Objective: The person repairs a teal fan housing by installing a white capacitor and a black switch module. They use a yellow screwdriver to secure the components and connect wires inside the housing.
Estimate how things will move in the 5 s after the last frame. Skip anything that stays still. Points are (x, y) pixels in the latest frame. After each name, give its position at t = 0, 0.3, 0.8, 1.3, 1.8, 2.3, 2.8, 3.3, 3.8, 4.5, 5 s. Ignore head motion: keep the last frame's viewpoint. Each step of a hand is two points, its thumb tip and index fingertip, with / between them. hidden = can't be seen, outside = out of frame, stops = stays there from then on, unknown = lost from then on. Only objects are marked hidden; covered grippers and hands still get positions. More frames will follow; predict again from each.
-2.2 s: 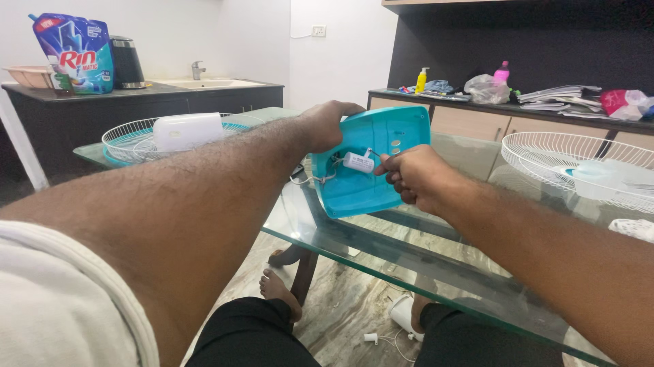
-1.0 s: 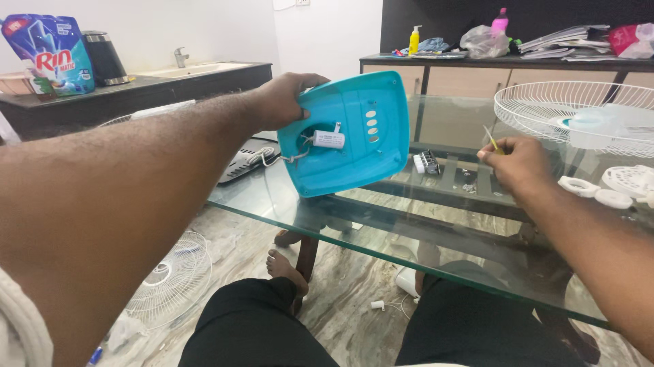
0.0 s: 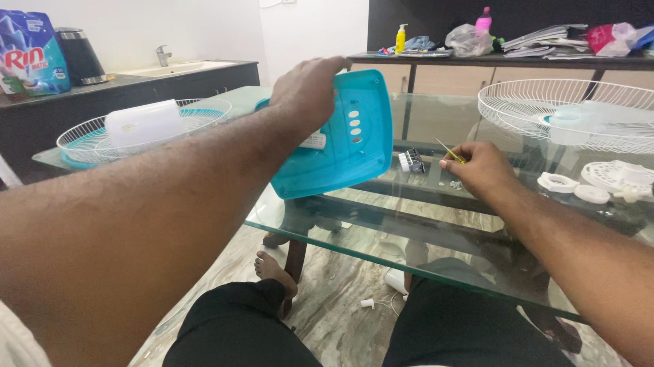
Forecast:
teal fan housing: (335, 138) (321, 134) (309, 135) (304, 130) stops
yellow screwdriver: (456, 156) (439, 154) (427, 160) (453, 132) (380, 120) (367, 141) (365, 150) (366, 163) (378, 152) (368, 153) (378, 155)
black switch module with white buttons: (411, 161) (411, 161) (410, 159) (419, 149) (364, 152) (346, 151) (342, 155) (340, 155) (351, 146) (347, 150) (344, 150)
left hand: (336, 84)/(351, 53) (314, 81)/(335, 65) (346, 108)/(369, 76) (356, 180)/(361, 153) (375, 178)/(365, 157) (363, 164)/(349, 164) (351, 152)/(343, 163) (347, 148)/(342, 167) (345, 148)/(350, 164) (340, 146)/(352, 148) (352, 161)/(342, 155)
right hand: (441, 164)/(448, 162) (421, 163)/(435, 152) (418, 170)/(432, 163) (436, 136)/(443, 141) (367, 126)/(368, 133) (363, 144)/(361, 158) (353, 154)/(359, 168) (342, 169)/(344, 166) (356, 162)/(360, 162) (355, 158)/(351, 174) (352, 159)/(358, 159)

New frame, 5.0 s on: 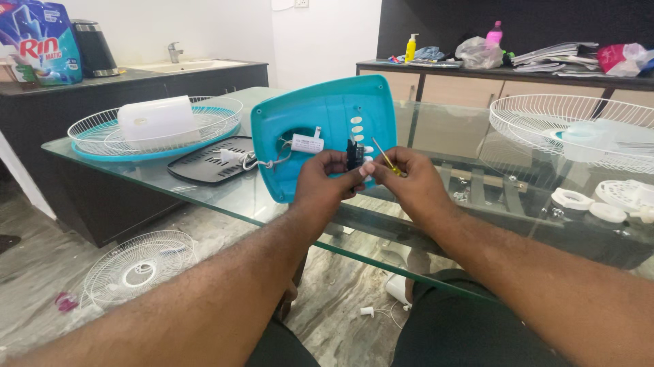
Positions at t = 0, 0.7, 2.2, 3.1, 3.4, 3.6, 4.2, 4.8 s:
teal fan housing: (323, 137) (323, 137) (323, 137) (323, 137) (323, 137) (338, 144) stops
yellow screwdriver: (391, 165) (389, 163) (394, 146) (388, 150) (386, 156) (388, 156) (391, 156) (392, 144)
black switch module with white buttons: (357, 158) (364, 151) (366, 138) (367, 129) (365, 138) stops
left hand: (366, 170)/(355, 162) (363, 155)/(357, 155) (358, 178)/(358, 175) (361, 152)/(362, 143) (366, 93)/(379, 40) (359, 130)/(372, 78) (366, 126)/(364, 83) (368, 125)/(365, 82)
right hand: (366, 168)/(371, 168) (367, 175)/(370, 159) (373, 156)/(376, 156) (370, 150)/(373, 161) (371, 154)/(370, 168) (371, 155)/(370, 165) (376, 156)/(372, 165) (392, 146)/(390, 156)

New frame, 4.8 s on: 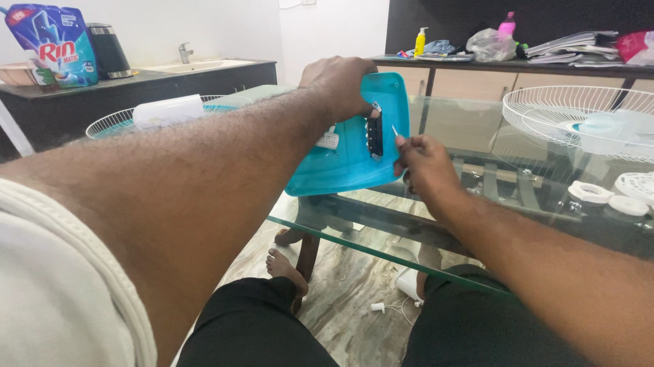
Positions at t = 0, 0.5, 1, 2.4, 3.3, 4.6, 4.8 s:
yellow screwdriver: (400, 138) (432, 177) (456, 182) stops
left hand: (375, 119)/(372, 75) (373, 120)/(360, 76) (373, 119)/(354, 85) (375, 122)/(360, 87) (376, 124)/(356, 92) stops
right hand: (401, 139)/(399, 150) (435, 178)/(447, 176) (471, 174)/(483, 171) (383, 109)/(382, 107) (382, 112)/(383, 110) (369, 119)/(382, 117) (372, 108)/(385, 122)

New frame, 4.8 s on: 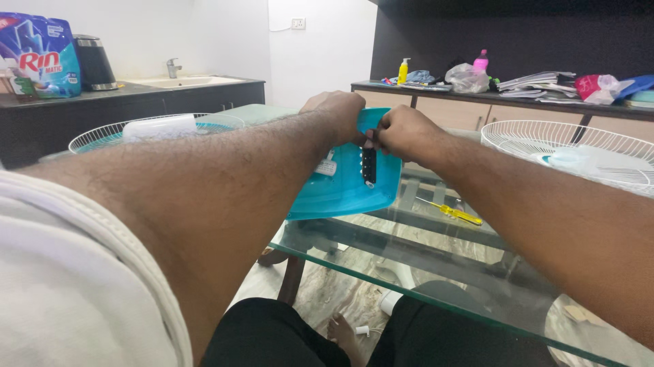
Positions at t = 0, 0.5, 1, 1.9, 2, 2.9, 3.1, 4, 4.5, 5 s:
right hand: (368, 135)/(380, 148) (368, 135)/(378, 139) (375, 142)/(382, 139) (372, 138)/(374, 137) (372, 139)/(375, 137) (367, 136)/(376, 132) (370, 133)/(376, 134) (373, 134)/(375, 140) (370, 132)/(383, 137) (367, 136)/(379, 144)

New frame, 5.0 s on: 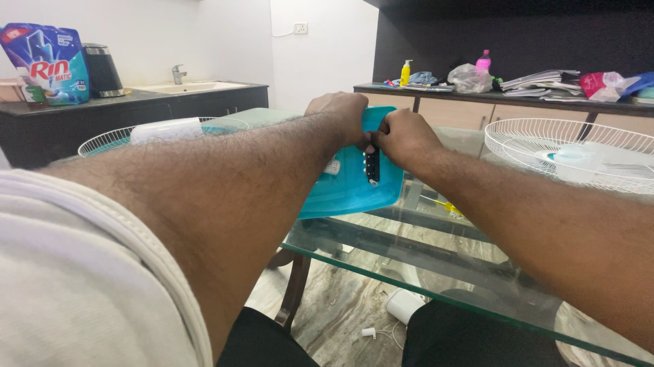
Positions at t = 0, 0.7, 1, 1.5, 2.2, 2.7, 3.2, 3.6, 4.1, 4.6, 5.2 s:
left hand: (373, 156)/(357, 120) (367, 158)/(356, 121) (368, 159)/(357, 120) (367, 156)/(349, 105) (367, 153)/(347, 108) (368, 153)/(347, 110) (368, 152)/(348, 108) (369, 152)/(347, 108) (369, 152)/(348, 108) (368, 150)/(348, 109) (365, 154)/(347, 99)
right hand: (369, 137)/(382, 145) (372, 134)/(380, 144) (374, 140)/(384, 144) (372, 139)/(382, 139) (372, 138)/(380, 141) (373, 134)/(379, 136) (381, 133)/(391, 140) (374, 132)/(385, 134) (376, 130)/(385, 140) (369, 136)/(386, 142) (392, 141)/(394, 149)

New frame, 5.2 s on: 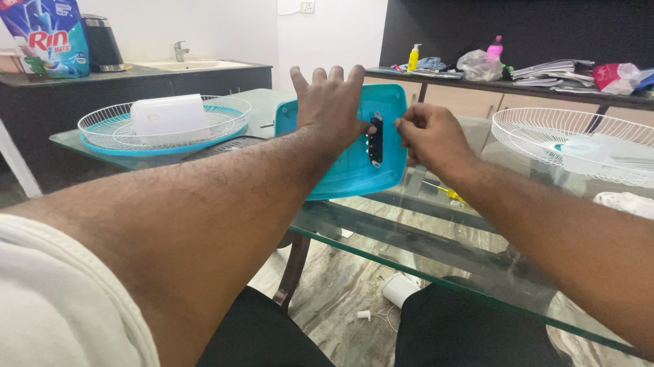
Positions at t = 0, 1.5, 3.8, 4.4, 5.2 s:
left hand: (367, 136)/(352, 79) (379, 181)/(376, 186) (396, 46)/(399, 41) (406, 125)/(417, 119) (364, 199)/(364, 174)
right hand: (396, 123)/(398, 132) (387, 181)/(389, 177) (383, 190)/(383, 184) (386, 184)/(387, 179) (382, 169)/(383, 166)

